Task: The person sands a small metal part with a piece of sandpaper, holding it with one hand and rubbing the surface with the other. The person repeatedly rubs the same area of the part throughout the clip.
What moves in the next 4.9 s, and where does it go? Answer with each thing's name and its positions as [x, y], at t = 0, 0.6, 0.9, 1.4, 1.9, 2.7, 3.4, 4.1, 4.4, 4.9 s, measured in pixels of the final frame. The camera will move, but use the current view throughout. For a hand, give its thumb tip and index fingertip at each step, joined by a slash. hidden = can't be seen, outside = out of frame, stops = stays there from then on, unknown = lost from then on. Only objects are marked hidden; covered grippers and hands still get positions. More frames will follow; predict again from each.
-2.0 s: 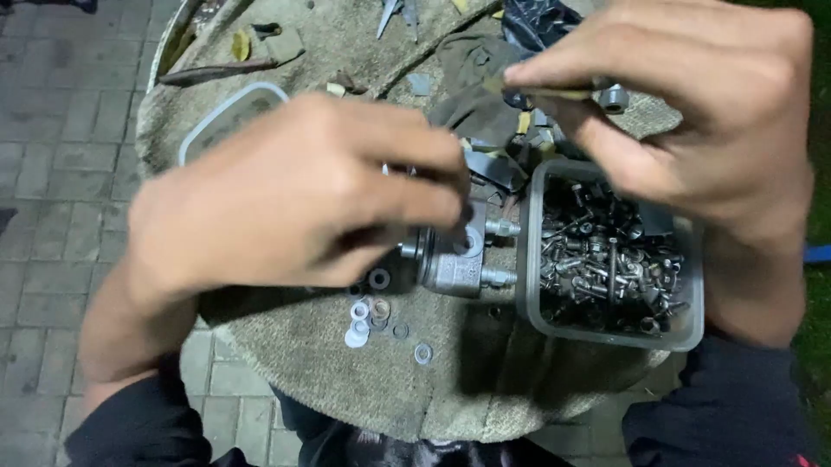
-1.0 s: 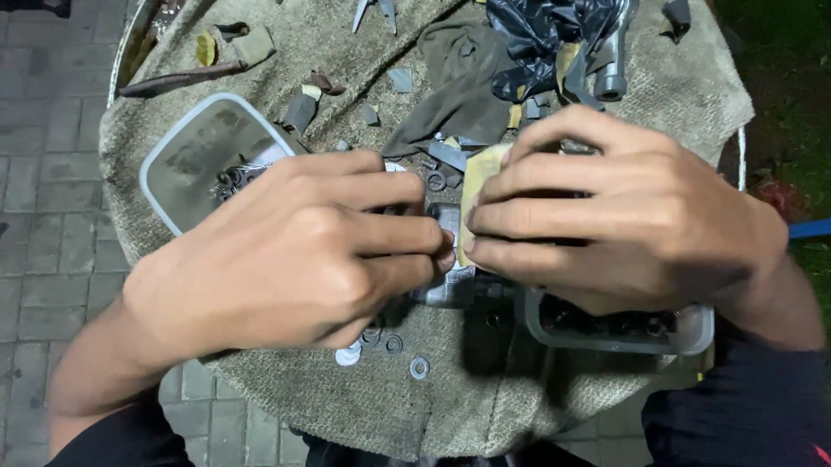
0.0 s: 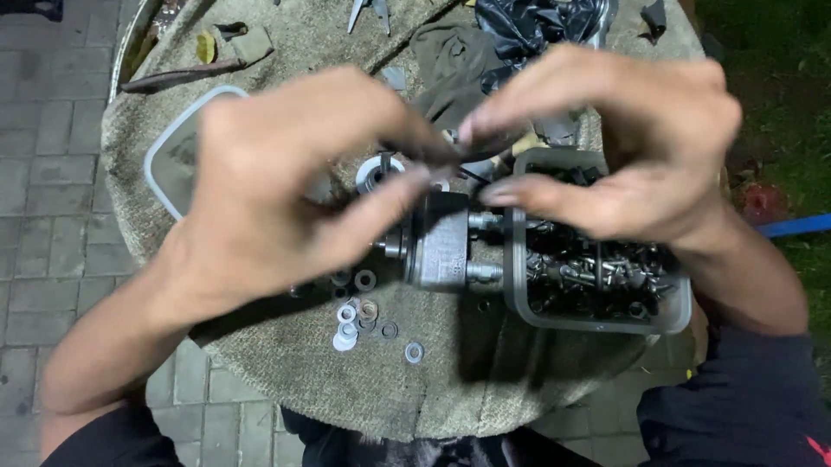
grey sandpaper with yellow backing: [474, 158] [444, 241] [446, 243] [453, 243] [425, 239] [414, 233] stops
small flat metal washer: hidden hidden hidden hidden [453, 230] [438, 216] stops
metal shaft with round piston: [382, 173] [382, 173] [382, 173] [382, 173] [393, 158] [374, 174] [381, 169] [379, 175] stops
left hand: [432, 158]/[437, 159] [423, 218]/[432, 208] [420, 229]/[420, 197] [437, 282]/[422, 241] [416, 145]/[426, 108] [373, 188]/[417, 106] [348, 190]/[400, 159] [349, 192]/[370, 170] [356, 194]/[370, 163] [350, 188]/[380, 172]
right hand: [489, 193]/[496, 125] [458, 188]/[451, 185] [460, 172]/[441, 149] [489, 220]/[477, 205] [481, 264]/[464, 244] [470, 242]/[447, 224] stops

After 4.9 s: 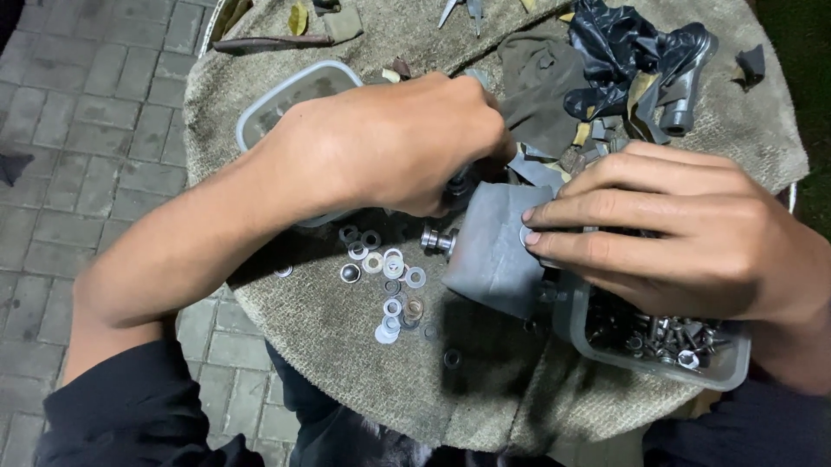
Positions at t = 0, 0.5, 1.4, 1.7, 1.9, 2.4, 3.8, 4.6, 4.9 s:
grey sandpaper with yellow backing: [499, 249] [497, 252] [501, 257] [501, 257] [501, 257] [500, 257] [505, 255] [508, 255] [521, 257]
metal shaft with round piston: [460, 182] [465, 163] [460, 185] [459, 186] [459, 186] [457, 186] [431, 142] [432, 139] [449, 134]
left hand: [427, 186]/[459, 175] [474, 180]/[457, 144] [427, 199]/[442, 169] [425, 186]/[446, 168] [422, 183]/[453, 172] [414, 184]/[436, 170] [383, 93]/[388, 103] [430, 133]/[456, 88] [463, 201]/[494, 212]
right hand: [561, 264]/[536, 247] [557, 271]/[534, 251] [549, 279]/[536, 254] [546, 279]/[533, 254] [545, 281]/[535, 256] [546, 279]/[534, 254] [552, 286]/[539, 258] [554, 279]/[539, 254] [559, 277]/[543, 242]

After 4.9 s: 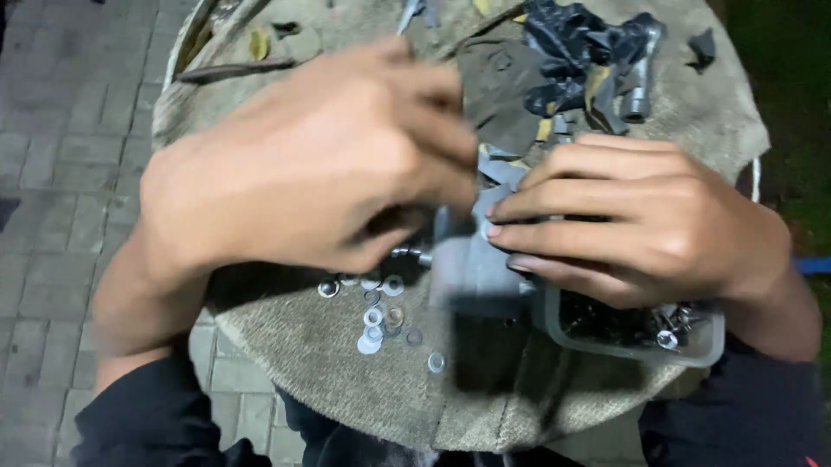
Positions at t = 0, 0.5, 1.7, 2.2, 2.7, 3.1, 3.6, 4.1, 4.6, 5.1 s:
small flat metal washer: [490, 230] [489, 231] [491, 226] [491, 225] [481, 252] [494, 210] [484, 255] [490, 229] stops
metal shaft with round piston: [403, 146] [432, 132] hidden hidden hidden hidden hidden hidden hidden hidden
left hand: [417, 211]/[448, 218] [434, 227]/[444, 228] [426, 219]/[420, 245] [424, 219]/[406, 244] [418, 213]/[407, 243] [440, 222]/[395, 245] [445, 241]/[402, 241] [448, 238]/[398, 249] [461, 244]/[387, 246] [452, 228]/[379, 234]
right hand: [515, 275]/[498, 242] [517, 292]/[486, 254] [507, 258]/[496, 238] [514, 267]/[491, 256] [513, 279]/[483, 265] [536, 267]/[496, 245] [537, 287]/[504, 263] [515, 275]/[495, 254] [520, 273]/[495, 252] [522, 256]/[491, 237]

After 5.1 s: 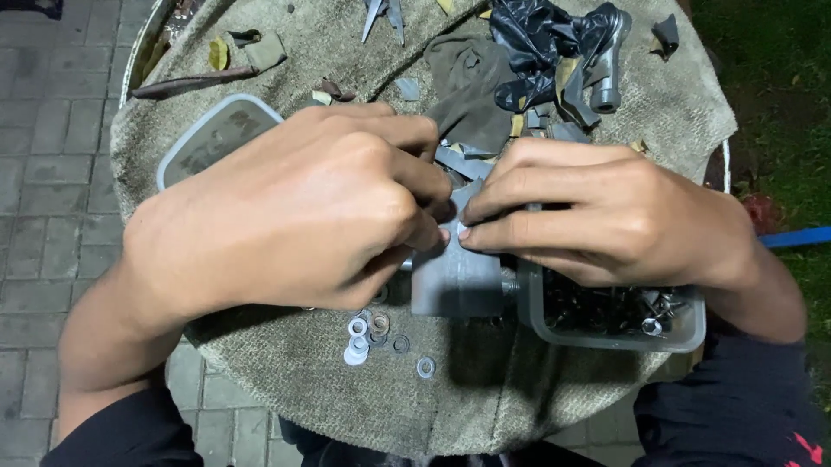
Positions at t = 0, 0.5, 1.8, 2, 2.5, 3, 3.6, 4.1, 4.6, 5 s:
grey sandpaper with yellow backing: [457, 262] [458, 264] [457, 271] [459, 265] [453, 261] [444, 256] [444, 257] [437, 260] stops
small flat metal washer: [464, 231] [470, 246] hidden hidden [464, 246] [461, 250] [462, 256] [461, 268] [459, 272] [458, 258]
left hand: [430, 232]/[356, 243] [414, 230]/[359, 251] [434, 284]/[421, 255] [435, 300]/[434, 210] [430, 294]/[458, 197] [434, 320]/[402, 235] [443, 312]/[415, 225] [435, 309]/[402, 218] [432, 313]/[385, 234] [433, 316]/[379, 234]
right hand: [501, 258]/[470, 239] [499, 271]/[476, 252] [488, 247]/[475, 247] [484, 258]/[464, 233] [479, 268]/[462, 253] [496, 285]/[467, 278] [502, 276]/[470, 277] [515, 305]/[467, 292] [501, 301]/[454, 293] [499, 289]/[463, 282]

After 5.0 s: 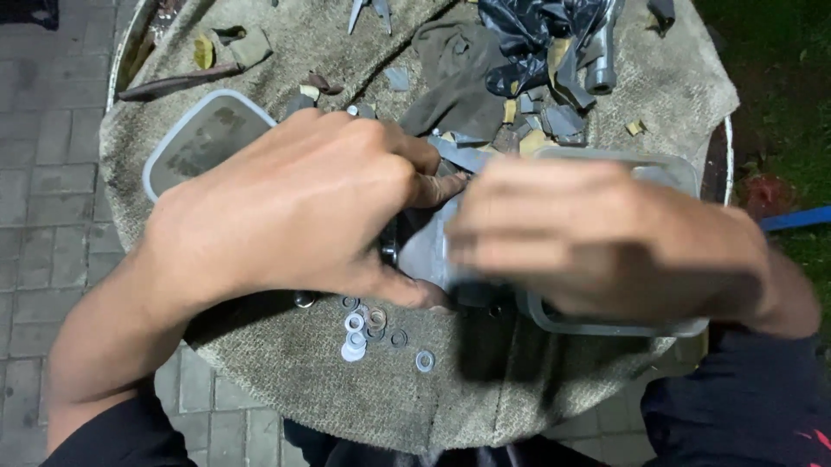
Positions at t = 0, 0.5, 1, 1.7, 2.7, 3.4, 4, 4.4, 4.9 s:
small flat metal washer: [449, 244] [452, 246] [451, 256] [453, 227] [450, 239] [452, 225] [454, 253] [453, 213] [449, 208]
left hand: [430, 307]/[372, 225] [432, 314]/[383, 231] [435, 312]/[374, 233] [431, 307]/[397, 220] [424, 305]/[382, 228] [431, 307]/[395, 223] [433, 312]/[389, 224] [432, 310]/[407, 215] [431, 307]/[404, 213]
right hand: [493, 274]/[457, 269] [496, 266]/[461, 270] [498, 292]/[453, 274] [482, 225]/[467, 243] [482, 267]/[466, 271] [477, 232]/[456, 236] [485, 267]/[462, 262] [474, 220]/[459, 226] [470, 224]/[455, 210]

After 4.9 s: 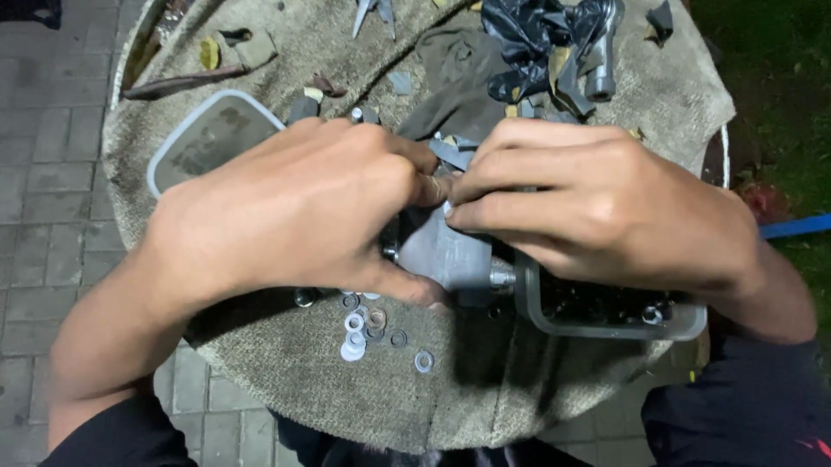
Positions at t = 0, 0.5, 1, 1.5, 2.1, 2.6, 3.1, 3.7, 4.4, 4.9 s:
grey sandpaper with yellow backing: [445, 252] [445, 254] [445, 253] [441, 253] [446, 256] [444, 252] [445, 255] [430, 243] [445, 251] [440, 246]
small flat metal washer: [451, 209] [447, 213] [448, 210] [449, 230] [449, 204] [445, 215] [443, 215] [441, 271] [450, 214] [454, 241]
left hand: [431, 307]/[405, 214] [429, 310]/[383, 223] [433, 303]/[402, 226] [438, 303]/[405, 232] [440, 303]/[406, 228] [427, 297]/[407, 220] [431, 302]/[411, 215] [423, 297]/[404, 225] [439, 308]/[397, 221] [430, 304]/[393, 228]
right hand: [471, 225]/[456, 211] [464, 232]/[452, 218] [463, 234]/[450, 217] [474, 244]/[454, 254] [475, 233]/[452, 218] [484, 241]/[449, 225] [482, 236]/[451, 219] [486, 309]/[446, 293] [485, 264]/[459, 250] [489, 272]/[470, 269]

